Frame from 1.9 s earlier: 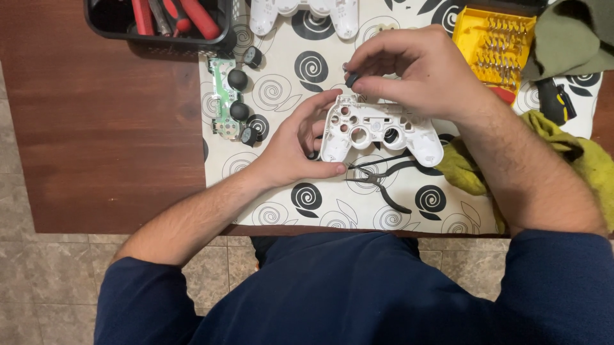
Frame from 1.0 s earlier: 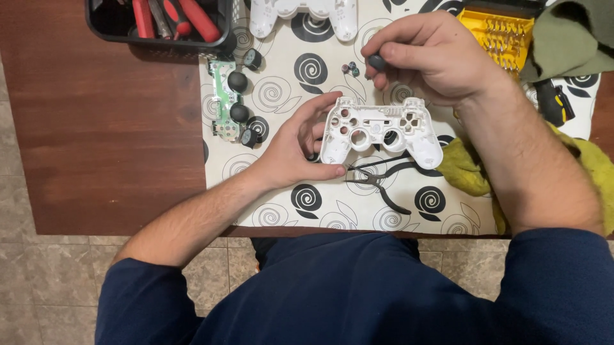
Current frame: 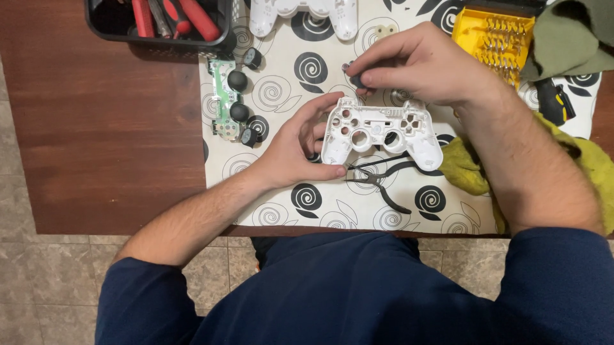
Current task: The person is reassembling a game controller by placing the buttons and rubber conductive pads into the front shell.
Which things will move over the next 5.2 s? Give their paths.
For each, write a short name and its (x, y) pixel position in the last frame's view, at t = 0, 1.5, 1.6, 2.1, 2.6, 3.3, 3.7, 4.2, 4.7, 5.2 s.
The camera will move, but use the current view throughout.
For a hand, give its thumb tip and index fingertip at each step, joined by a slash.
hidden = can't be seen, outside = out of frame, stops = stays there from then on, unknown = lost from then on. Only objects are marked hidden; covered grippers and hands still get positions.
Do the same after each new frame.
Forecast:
small black shoulder button: (357, 80) (351, 83) (352, 84) (353, 87) (354, 85) (351, 87) (351, 93) (357, 94) (362, 84) (362, 79)
right hand: (362, 81)/(349, 71) (356, 84)/(348, 72) (355, 80)/(348, 74) (359, 85)/(348, 80) (353, 95)/(358, 63) (353, 92)/(357, 71) (353, 100)/(355, 77) (359, 98)/(351, 84) (357, 99)/(356, 76) (360, 85)/(361, 68)

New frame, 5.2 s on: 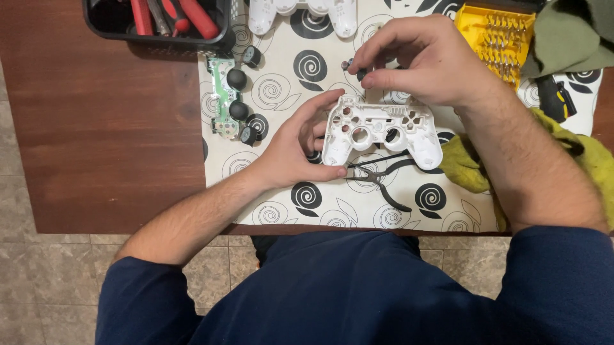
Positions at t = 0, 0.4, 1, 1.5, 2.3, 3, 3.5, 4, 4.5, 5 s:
small black shoulder button: (362, 76) (359, 78) (352, 93) (348, 94) (351, 95) (354, 96) (352, 95) (350, 87) (349, 89) (350, 95)
left hand: (345, 173)/(342, 93) (345, 173)/(341, 94) (343, 173)/(341, 96) (345, 173)/(341, 93) (344, 171)/(341, 90) (340, 164)/(340, 91) (340, 163)/(337, 88) (341, 160)/(336, 86) (341, 162)/(338, 89) (344, 165)/(341, 92)
right hand: (360, 83)/(361, 65) (362, 85)/(357, 62) (357, 96)/(347, 94) (354, 92)/(349, 85) (355, 96)/(349, 81) (359, 88)/(356, 74) (353, 103)/(339, 92) (346, 92)/(353, 81) (351, 83)/(353, 76) (350, 93)/(352, 83)

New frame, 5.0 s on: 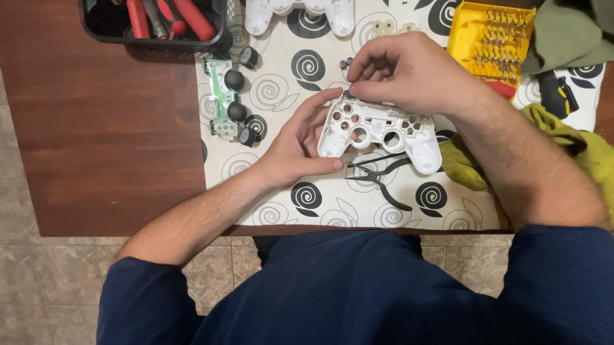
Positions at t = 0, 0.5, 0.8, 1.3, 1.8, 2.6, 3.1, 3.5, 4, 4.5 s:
white controller front shell: (378, 127) (375, 120) (370, 113) (373, 117) (372, 121) (361, 119) (364, 124) (361, 119) (360, 118) (355, 113)
small black shoulder button: (349, 94) (349, 88) (343, 81) (336, 92) (335, 93) (326, 91) (330, 99) (325, 94) (323, 92) (317, 88)
small black shoulder button: hidden hidden hidden hidden (370, 71) (370, 71) (401, 64) (400, 67) (399, 71) (400, 74)
left hand: (343, 165)/(340, 91) (340, 161)/(337, 91) (335, 154)/(328, 83) (346, 182)/(343, 81) (372, 155)/(368, 88) (359, 151)/(362, 99) (366, 156)/(365, 105) (364, 153)/(362, 97) (363, 151)/(361, 96) (359, 146)/(355, 92)
right hand: (349, 92)/(350, 82) (358, 86)/(354, 78) (375, 103)/(364, 89) (372, 100)/(362, 89) (373, 105)/(365, 97) (426, 42)/(420, 35) (404, 73)/(401, 59) (400, 75)/(402, 66) (406, 77)/(400, 70) (402, 82)/(403, 63)

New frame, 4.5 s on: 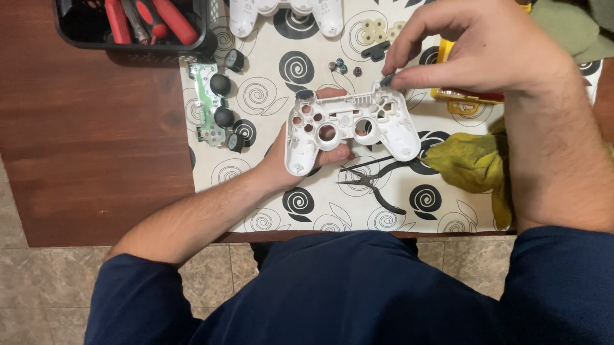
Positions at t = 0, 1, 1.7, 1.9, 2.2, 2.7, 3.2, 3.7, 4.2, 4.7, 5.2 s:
small black shoulder button: (387, 81) (379, 88) (378, 85) (380, 85) (379, 87) (376, 86) (374, 84) (374, 83) (376, 83) (372, 85) hidden
left hand: (349, 152)/(344, 96) (346, 145)/(339, 98) (346, 144)/(338, 100) (345, 143)/(337, 98) (345, 144)/(337, 98) (344, 142)/(335, 96) (343, 140)/(334, 95) (342, 140)/(331, 94) (343, 140)/(333, 95) (345, 142)/(336, 94) (346, 143)/(339, 92)
right hand: (391, 87)/(392, 67) (388, 90)/(380, 79) (383, 83)/(377, 67) (383, 79)/(377, 67) (381, 81)/(376, 69) (378, 96)/(378, 79) (373, 93)/(379, 81) (382, 82)/(374, 69) (381, 80)/(372, 70) (374, 89)/(367, 82) (376, 90)/(366, 85)

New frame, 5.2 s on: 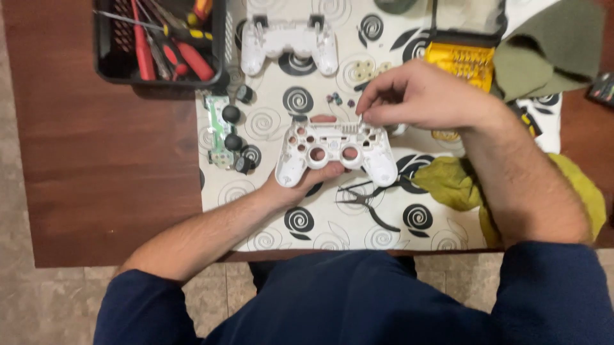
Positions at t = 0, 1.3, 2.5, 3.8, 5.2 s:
white controller front shell: (334, 144) (336, 156) (340, 162) (341, 163) (330, 147)
small black shoulder button: (300, 119) (301, 130) (308, 136) (310, 138) (294, 125)
small black shoulder button: hidden hidden (375, 136) (376, 137) (361, 117)
left hand: (341, 166)/(334, 123) (349, 182)/(342, 131) (349, 187)/(345, 140) (350, 188)/(347, 142) (341, 170)/(332, 126)
right hand: (366, 121)/(357, 116) (365, 132)/(358, 132) (368, 81)/(367, 74) (364, 91)/(355, 81) (365, 88)/(363, 75)

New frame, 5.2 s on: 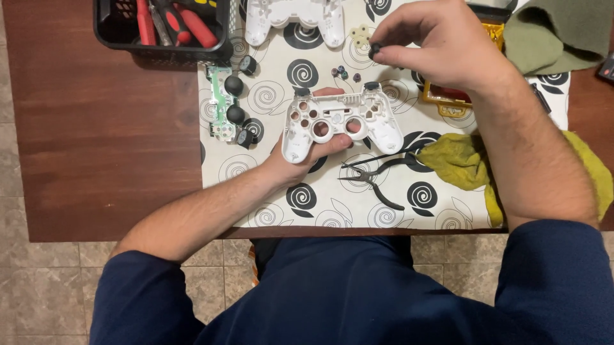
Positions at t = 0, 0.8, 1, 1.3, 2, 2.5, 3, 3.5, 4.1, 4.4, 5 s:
black rubber button pad: (375, 51) (385, 49) (386, 47) (377, 60) (376, 67) (376, 59) (378, 65) (378, 69) (335, 109) (335, 117) (335, 116)
right hand: (376, 56)/(374, 41) (387, 55)/(386, 42) (387, 56)/(389, 36) (376, 82)/(372, 58) (378, 87)/(373, 22) (382, 79)/(371, 31) (381, 85)/(372, 40) (383, 92)/(375, 50) (347, 122)/(350, 109) (345, 119)/(346, 114) (346, 125)/(346, 105)

